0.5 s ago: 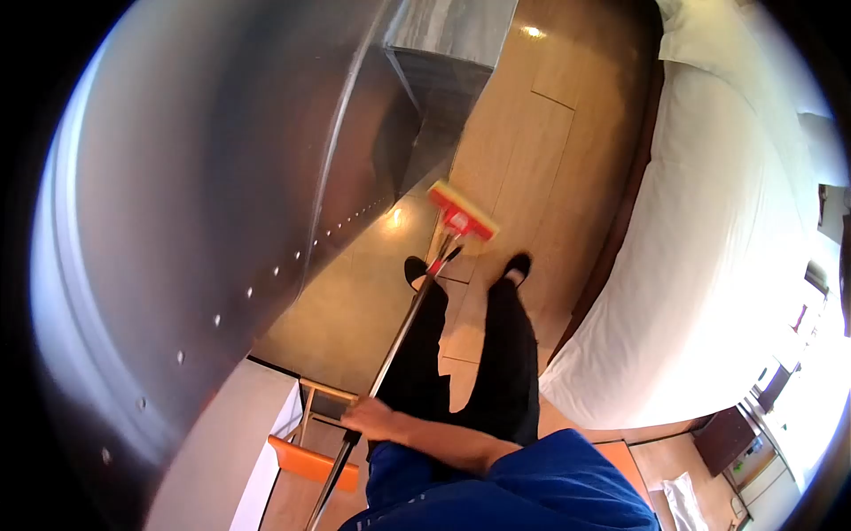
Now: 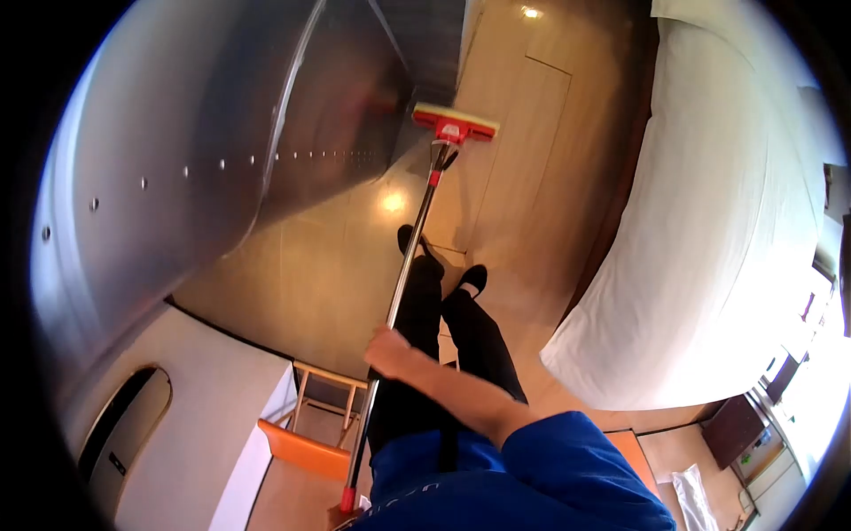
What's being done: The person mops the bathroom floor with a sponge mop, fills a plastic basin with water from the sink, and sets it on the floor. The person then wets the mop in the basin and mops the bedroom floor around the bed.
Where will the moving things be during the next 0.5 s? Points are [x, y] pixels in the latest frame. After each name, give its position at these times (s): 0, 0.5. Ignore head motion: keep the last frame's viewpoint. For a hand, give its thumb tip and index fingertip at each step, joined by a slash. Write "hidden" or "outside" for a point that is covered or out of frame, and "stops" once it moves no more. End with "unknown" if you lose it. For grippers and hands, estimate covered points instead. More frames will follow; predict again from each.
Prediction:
red sponge mop with metal pole: [399, 292] [447, 313]
left hand: [363, 502]/[355, 501] [338, 492]/[328, 489]
right hand: [383, 363]/[384, 362] [416, 371]/[416, 368]

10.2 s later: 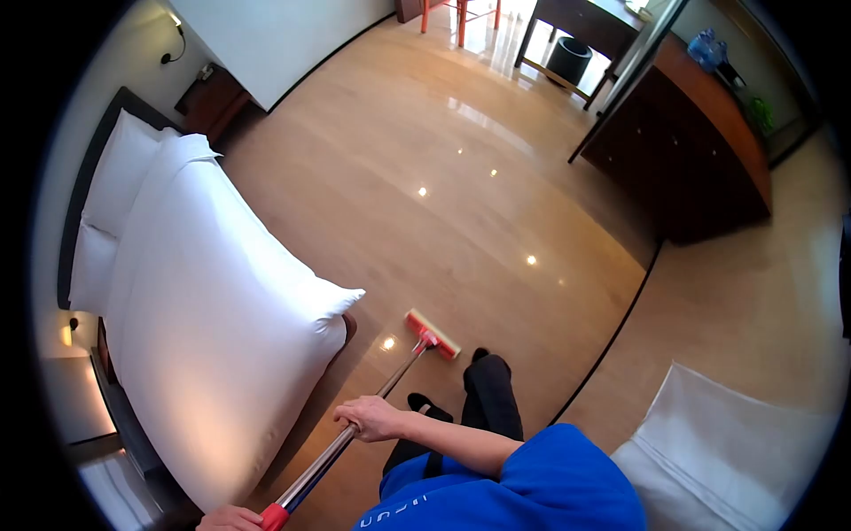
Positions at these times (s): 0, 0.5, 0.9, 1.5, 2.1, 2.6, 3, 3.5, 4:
red sponge mop with metal pole: [352, 430] [499, 151] [474, 153] [473, 107] [533, 40] [505, 38] [499, 41] [499, 36] [535, 22]
left hand: outside [460, 183]/[453, 199] [492, 130]/[483, 134] [419, 1]/[398, 36] [556, 5]/[540, 13] outside/[504, 4] outside/[495, 8] outside outside
right hand: [354, 424]/[343, 417] [493, 182]/[488, 179] [463, 194]/[456, 188] [458, 158]/[453, 151] [530, 76]/[528, 73] [516, 74]/[514, 71] [512, 77]/[510, 75] [507, 81]/[508, 74] [537, 63]/[533, 59]

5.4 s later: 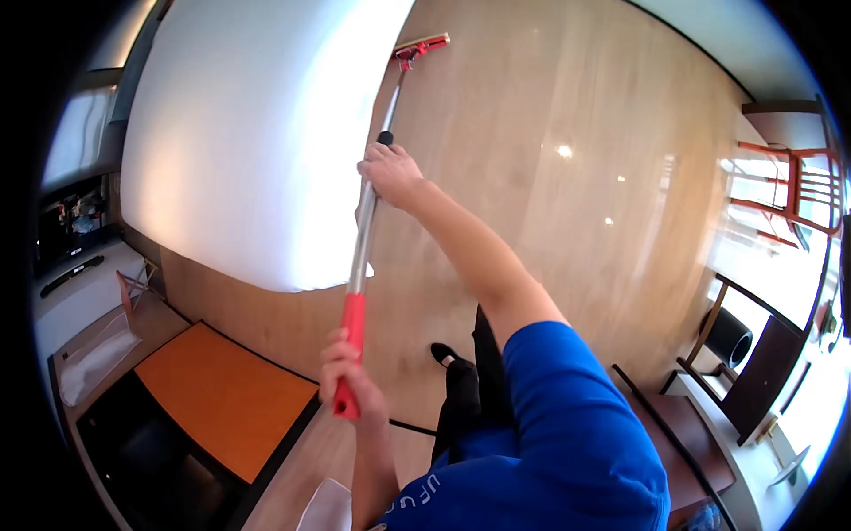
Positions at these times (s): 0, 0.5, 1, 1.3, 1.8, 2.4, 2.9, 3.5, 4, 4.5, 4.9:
red sponge mop with metal pole: [371, 192] [356, 239] [340, 297] [348, 262] [525, 136] [554, 173] [558, 168] [562, 163] [502, 119] [377, 246] [312, 407]

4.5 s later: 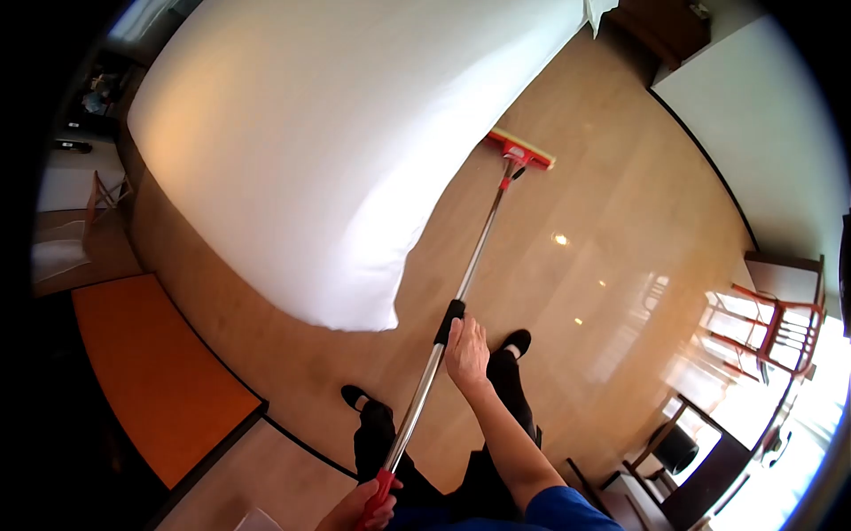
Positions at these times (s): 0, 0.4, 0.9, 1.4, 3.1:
red sponge mop with metal pole: [452, 319] [295, 464] [140, 385] [104, 288] [77, 156]
left hand: [378, 486]/[399, 496] outside [72, 415]/[82, 396] [54, 287]/[54, 293] unknown
right hand: [456, 327]/[463, 325] [323, 454]/[305, 434] [208, 382]/[207, 372] [162, 287]/[165, 287] [87, 162]/[89, 157]

